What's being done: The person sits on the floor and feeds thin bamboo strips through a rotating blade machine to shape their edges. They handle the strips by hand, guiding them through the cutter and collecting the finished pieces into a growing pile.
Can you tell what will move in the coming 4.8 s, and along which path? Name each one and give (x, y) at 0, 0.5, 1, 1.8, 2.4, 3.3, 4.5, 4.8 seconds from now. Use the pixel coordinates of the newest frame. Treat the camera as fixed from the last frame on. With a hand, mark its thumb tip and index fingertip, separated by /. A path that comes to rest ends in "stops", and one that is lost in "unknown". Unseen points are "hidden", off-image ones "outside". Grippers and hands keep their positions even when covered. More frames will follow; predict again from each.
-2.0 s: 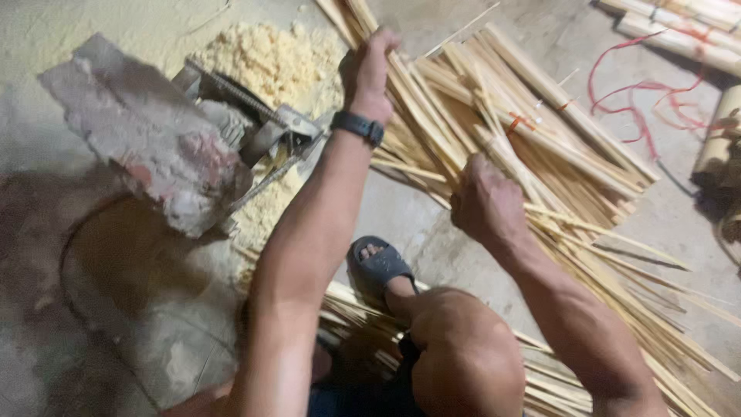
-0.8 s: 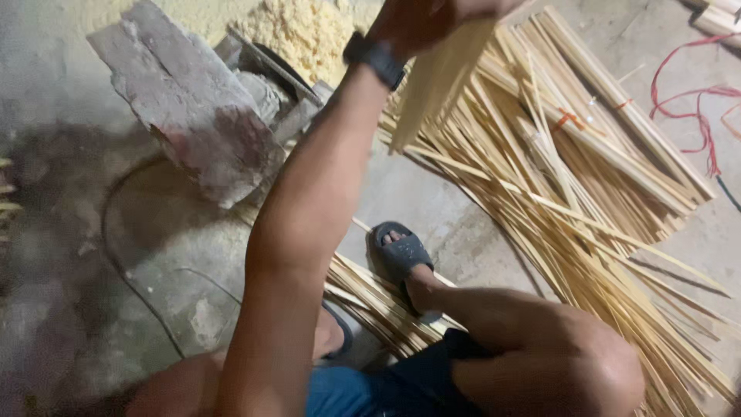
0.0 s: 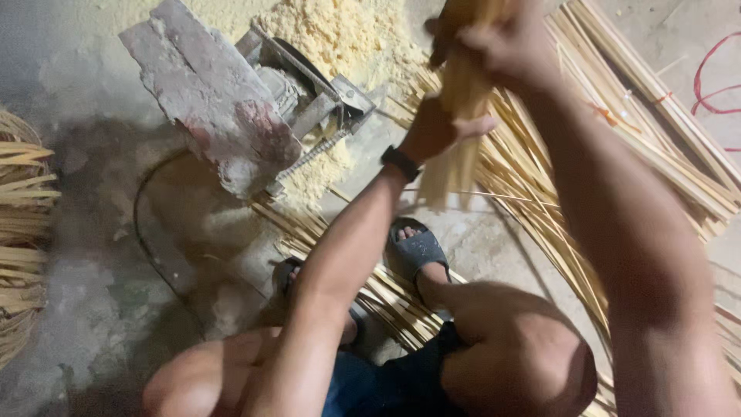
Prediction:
bundle of bamboo strips: (463, 93) (489, 156) (452, 233) (426, 222) stops
left hand: (488, 126)/(474, 117) (401, 54)/(415, 40) (399, 145)/(401, 129) (378, 170)/(378, 159) (376, 173)/(380, 168) (378, 174)/(380, 177) (380, 174)/(385, 174) (380, 170)/(389, 172)
right hand: (470, 35)/(471, 23) (552, 230)/(558, 230) (530, 320)/(539, 293) (420, 196)/(420, 189) (412, 181)/(412, 176) (403, 167)/(396, 153) (419, 159)/(414, 151) (408, 173)/(403, 168)

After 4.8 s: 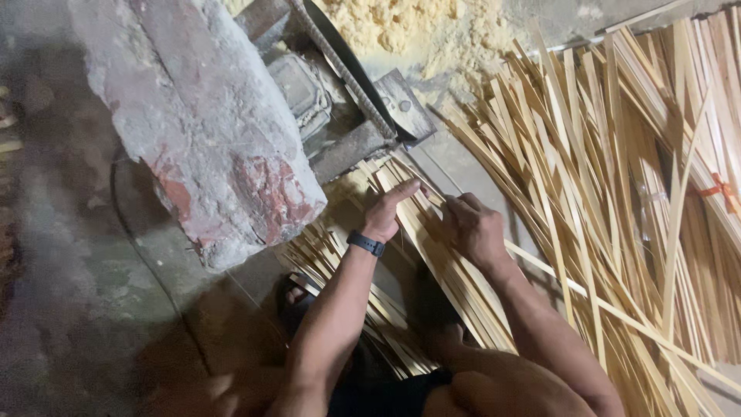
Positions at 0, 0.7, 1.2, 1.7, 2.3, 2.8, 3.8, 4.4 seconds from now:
single bamboo strip: hidden (443, 168) (419, 157) (467, 175) hidden hidden hidden hidden
left hand: (415, 183)/(424, 185) (416, 187)/(420, 181) (409, 193)/(415, 189) (414, 189)/(424, 177) (404, 191)/(413, 192) (411, 198)/(413, 196) (413, 203)/(419, 194) (408, 190)/(416, 185)
right hand: (449, 204)/(444, 195) (462, 193)/(461, 181) (431, 183)/(430, 176) (463, 217)/(471, 190) (465, 216)/(463, 208) (427, 188)/(428, 173) (442, 228)/(444, 213) (464, 205)/(458, 204)

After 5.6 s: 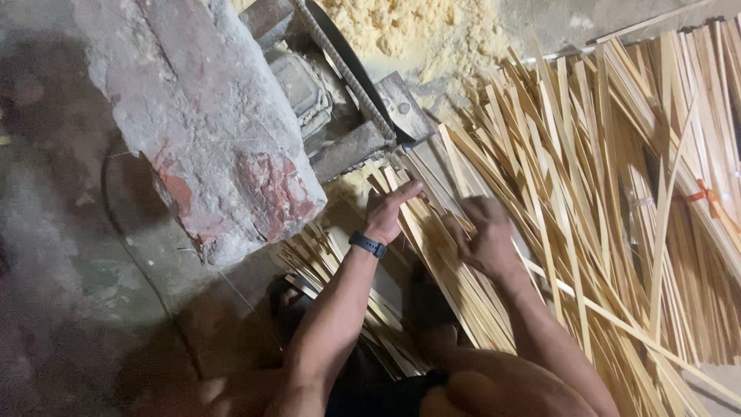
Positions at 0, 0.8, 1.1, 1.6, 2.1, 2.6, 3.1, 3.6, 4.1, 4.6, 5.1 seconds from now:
left hand: (415, 185)/(421, 178) (413, 194)/(410, 197) (408, 193)/(414, 177) (415, 200)/(417, 183) (405, 200)/(409, 195) (410, 199)/(408, 193) (407, 195)/(399, 185) (416, 192)/(415, 189) (403, 195)/(395, 200) (414, 194)/(415, 187) (415, 198)/(415, 195)
right hand: (458, 215)/(458, 201) (469, 199)/(467, 188) (425, 245)/(429, 234) (449, 235)/(449, 225) (453, 209)/(451, 200) (449, 206)/(445, 196) (413, 190)/(419, 177) (446, 208)/(444, 202) (412, 189)/(418, 171) (445, 207)/(443, 196) (436, 186)/(435, 177)

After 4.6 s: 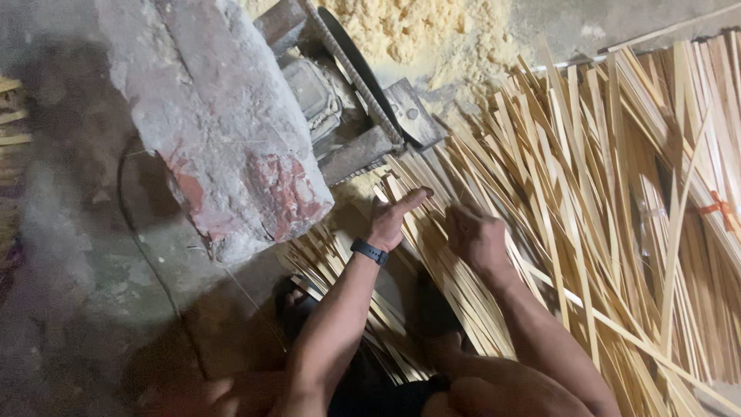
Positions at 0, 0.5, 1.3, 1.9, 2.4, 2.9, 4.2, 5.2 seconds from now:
left hand: (421, 199)/(423, 192) (422, 203)/(423, 201) (412, 214)/(397, 220) (428, 203)/(410, 213) (420, 195)/(416, 206) (414, 190)/(419, 189) (407, 197)/(403, 193) (416, 195)/(421, 192)
right hand: (452, 213)/(450, 202) (443, 192)/(442, 183) (418, 202)/(431, 173) (449, 232)/(448, 221) (453, 214)/(449, 214) (449, 201)/(448, 203) (416, 187)/(424, 178) (456, 217)/(453, 205)

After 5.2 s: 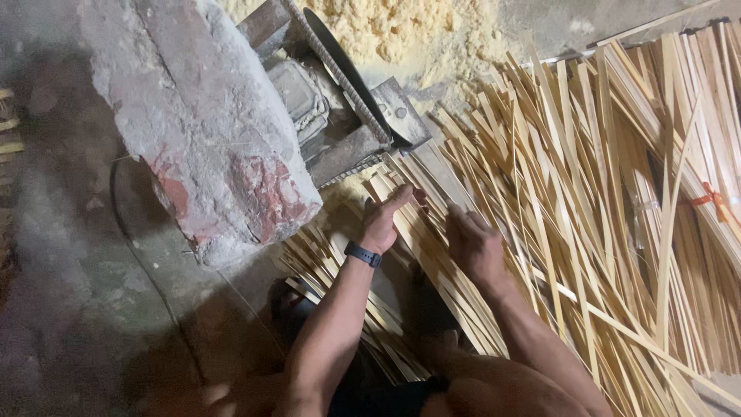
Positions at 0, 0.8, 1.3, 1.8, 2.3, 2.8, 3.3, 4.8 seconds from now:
bundle of bamboo strips: (440, 264) (439, 267) (442, 284) (450, 284) (471, 293) (451, 274) (447, 270) (442, 264)
pile of loose bamboo strips: (558, 226) (558, 226) (562, 249) (588, 258) (623, 260) (572, 237) stops
single bamboo strip: hidden hidden hidden hidden hidden hidden (429, 182) (493, 195)
left hand: (409, 194)/(415, 191) (405, 195)/(413, 199) (389, 203)/(392, 211) (393, 184)/(394, 194) (416, 200)/(419, 171) (408, 203)/(418, 164) (409, 192)/(415, 185) (403, 193)/(407, 190)
right hand: (450, 215)/(446, 203) (446, 215)/(452, 200) (482, 273)/(545, 234) (565, 266)/(560, 231) (546, 225)/(556, 196) (440, 233)/(443, 214) (454, 217)/(451, 208) (420, 184)/(420, 173)

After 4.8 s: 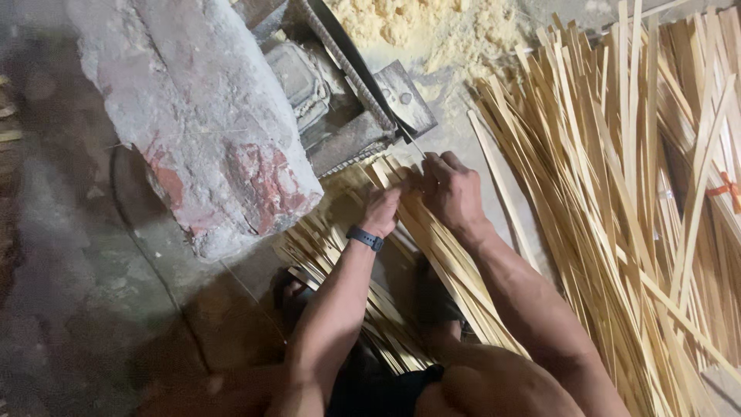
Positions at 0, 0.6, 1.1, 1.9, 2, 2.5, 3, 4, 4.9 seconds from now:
single bamboo strip: hidden hidden hidden (434, 170) (435, 163) (414, 145) hidden hidden hidden
left hand: (407, 183)/(411, 180) (410, 190)/(419, 169) (415, 191)/(421, 153) (416, 186)/(420, 177) (412, 186)/(417, 177) (415, 182)/(417, 176) (425, 178)/(429, 177) (419, 180)/(426, 180) (408, 181)/(407, 177)
right hand: (425, 173)/(425, 162) (449, 211)/(446, 201) (436, 227)/(444, 210) (458, 215)/(455, 200) (458, 206)/(455, 191) (430, 179)/(426, 159) (450, 205)/(449, 189) (449, 190)/(446, 175) (434, 178)/(433, 159)

